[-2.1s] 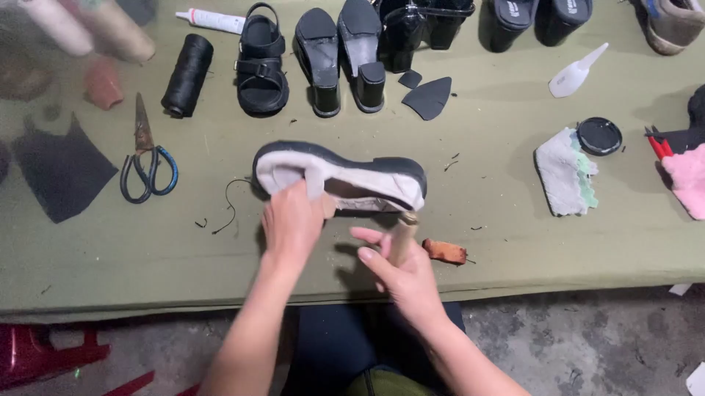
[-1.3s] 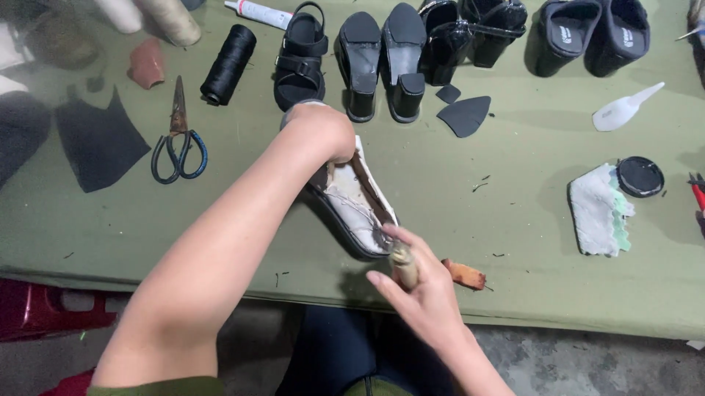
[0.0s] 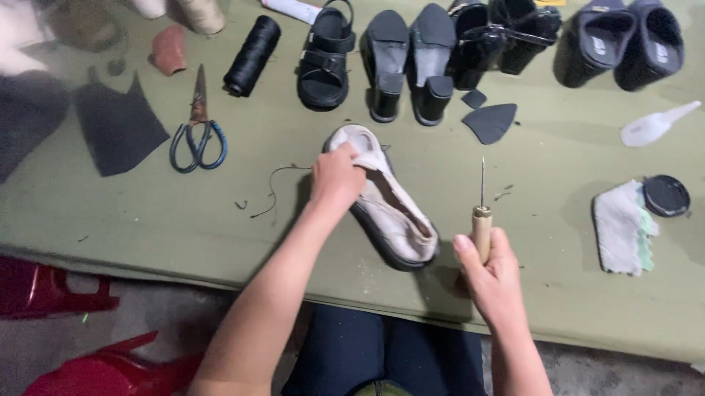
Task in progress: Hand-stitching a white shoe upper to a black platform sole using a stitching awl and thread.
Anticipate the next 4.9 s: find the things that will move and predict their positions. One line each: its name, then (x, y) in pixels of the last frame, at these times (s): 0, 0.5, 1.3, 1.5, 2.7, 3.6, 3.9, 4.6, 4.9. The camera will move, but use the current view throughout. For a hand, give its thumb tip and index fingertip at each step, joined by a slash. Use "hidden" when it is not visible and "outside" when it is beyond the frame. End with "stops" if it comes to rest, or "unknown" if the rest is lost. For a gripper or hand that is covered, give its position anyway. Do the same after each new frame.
white loafer with black platform sole: (379, 198) (385, 192) (385, 223) (383, 226) (393, 197) (400, 193) (398, 193) (371, 200) (365, 207)
wooden-handled stitching awl: (481, 228) (472, 237) (401, 283) (394, 287) (460, 225) (513, 239) (520, 248) (407, 276) (449, 250)
left hand: (353, 163)/(356, 158) (342, 211)/(334, 195) (361, 251)/(339, 227) (343, 232)/(336, 232) (372, 189)/(362, 183) (427, 227)/(421, 187) (422, 231)/(426, 212) (357, 238)/(360, 237) (350, 255)/(348, 236)
right hand: (463, 239)/(466, 247) (463, 248)/(462, 239) (397, 295)/(387, 276) (393, 301)/(379, 286) (455, 233)/(441, 225) (483, 244)/(486, 212) (482, 241)/(504, 261) (398, 275)/(383, 260) (423, 253)/(435, 261)

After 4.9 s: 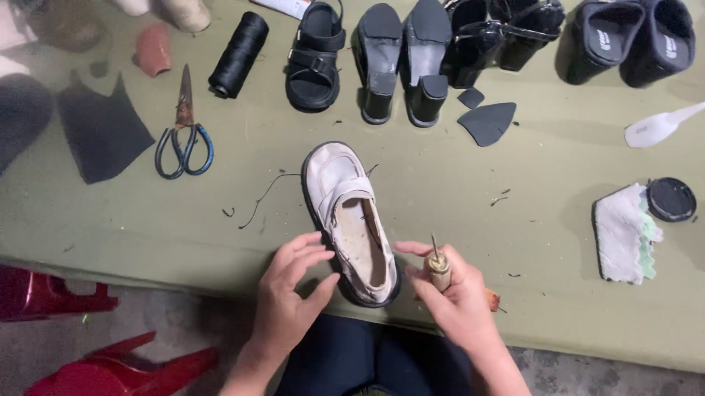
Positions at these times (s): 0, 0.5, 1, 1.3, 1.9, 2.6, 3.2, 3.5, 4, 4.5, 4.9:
white loafer with black platform sole: (350, 223) (346, 231) (346, 231) (346, 232) (322, 240) (319, 240) (319, 240) (317, 240) (299, 242) (321, 240) (324, 202)
wooden-handled stitching awl: (438, 270) (401, 296) (429, 281) (447, 231) (364, 179) (362, 166) (360, 152) (368, 156) (376, 240) (342, 393) (392, 377)
strand of black thread: (270, 185) (270, 185) (270, 185) (270, 185) (265, 192) (322, 181) (309, 182) (265, 202) stops
left hand: (335, 275)/(332, 255) (334, 219)/(320, 203) (324, 214)/(317, 210) (337, 196)/(342, 184) (286, 218)/(289, 195) (281, 221)/(283, 198) (280, 223)/(278, 200) (279, 224)/(276, 200) (258, 238)/(260, 208) (274, 221)/(285, 179) (284, 171)/(296, 119)
right hand: (412, 272)/(424, 281) (371, 293)/(368, 290) (387, 282)/(390, 262) (418, 227)/(419, 244) (358, 193)/(357, 175) (343, 182)/(348, 176) (334, 166)/(340, 163) (341, 168)/(349, 154) (342, 250)/(343, 225) outside/(305, 389) (357, 381)/(355, 394)

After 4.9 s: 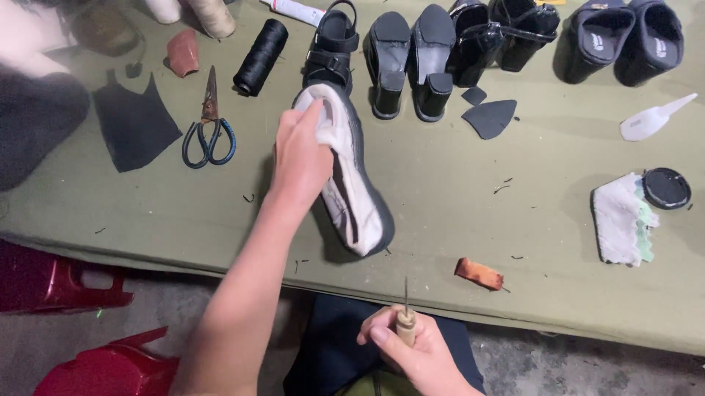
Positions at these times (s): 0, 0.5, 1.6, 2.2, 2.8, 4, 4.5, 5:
white loafer with black platform sole: (344, 173) (398, 150) (397, 200) (396, 216) (398, 215) (402, 201) stops
wooden-handled stitching awl: (405, 327) (438, 307) (420, 232) (425, 237) (424, 233) (421, 257) (395, 227) (395, 218)
left hand: (308, 146)/(319, 101) (353, 138)/(356, 96) (362, 207)/(332, 178) (381, 263)/(340, 223) (394, 252)/(363, 211) (373, 206)/(371, 177) (381, 217)/(362, 190) (373, 216)/(371, 204)
right hand: (374, 329)/(372, 342) (405, 302)/(418, 324) (394, 225)/(384, 206) (397, 230)/(383, 217) (395, 235)/(382, 219) (426, 259)/(415, 242) (393, 234)/(393, 231) (390, 223)/(391, 209)

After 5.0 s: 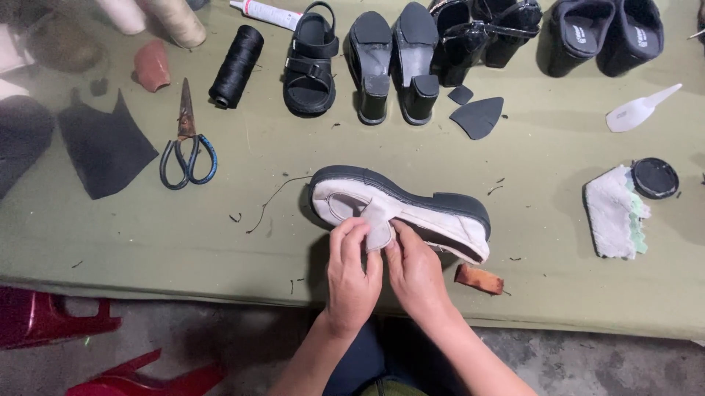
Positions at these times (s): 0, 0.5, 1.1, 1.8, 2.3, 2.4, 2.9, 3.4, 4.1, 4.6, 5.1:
white loafer with black platform sole: (401, 213) (400, 219) (401, 225) (404, 220) (403, 233) (402, 234) (400, 234) (399, 237) (397, 238) (392, 243) (392, 243)
left hand: (371, 238)/(368, 225) (370, 251)/(371, 237) (365, 264)/(373, 251) (371, 256)/(380, 250) (339, 210)/(341, 181) (346, 214)/(346, 186) (344, 220)/(343, 206) (340, 222)/(344, 214) (338, 224)/(344, 218) (329, 223)/(340, 220) (331, 221)/(339, 218)
right hand: (388, 240)/(388, 223) (385, 252)/(381, 234) (380, 256)/(375, 247) (388, 236)/(379, 253) (383, 252)/(390, 278) (382, 255)/(388, 280) (383, 256)/(394, 282) (391, 266)/(368, 265) (385, 277)/(385, 293) (380, 268)/(364, 259) (377, 270)/(368, 283)

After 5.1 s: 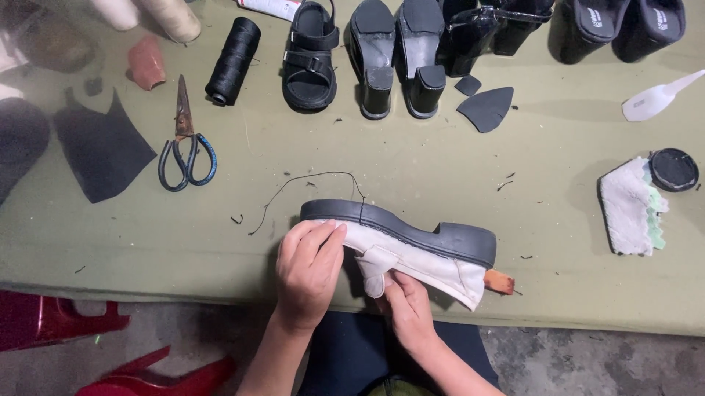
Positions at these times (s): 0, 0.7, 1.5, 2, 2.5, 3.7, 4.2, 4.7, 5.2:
white loafer with black platform sole: (399, 249) (398, 245) (401, 235) (402, 235) (403, 229) (398, 225) (397, 233) stops
right hand: (383, 275)/(374, 289) (378, 276)/(370, 263) (390, 272)/(388, 257) (389, 269)/(387, 253) (388, 264)/(386, 249) (388, 269)/(385, 248) (391, 280)/(386, 259) stops

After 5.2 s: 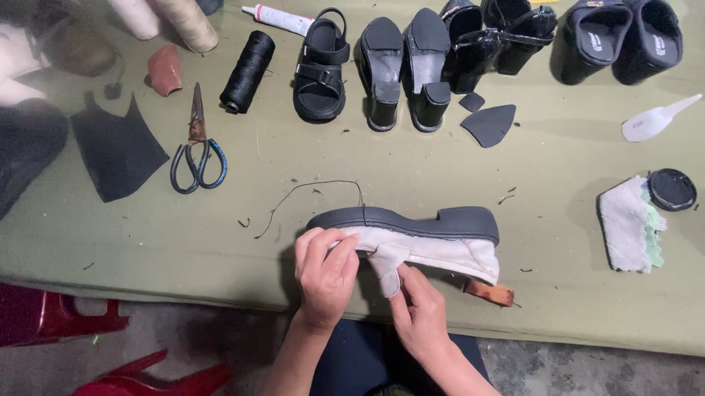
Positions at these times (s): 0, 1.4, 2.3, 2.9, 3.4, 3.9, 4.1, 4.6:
white loafer with black platform sole: (402, 241) (403, 242) (402, 213) (402, 209) (400, 211) (399, 228) (398, 230) (398, 220)
left hand: (341, 238)/(356, 237) (345, 225)/(359, 226) (338, 223)/(352, 221) (341, 221)/(355, 215) (341, 221)/(355, 218) (344, 238)/(355, 236) (339, 240)/(351, 236) (339, 234)/(349, 231)
right hand: (393, 284)/(390, 265) (385, 263)/(377, 269) (382, 259)/(385, 245) (379, 249)/(384, 243) (382, 252)/(383, 241) (393, 277)/(394, 246) (393, 282)/(399, 269) (396, 276)/(400, 255)

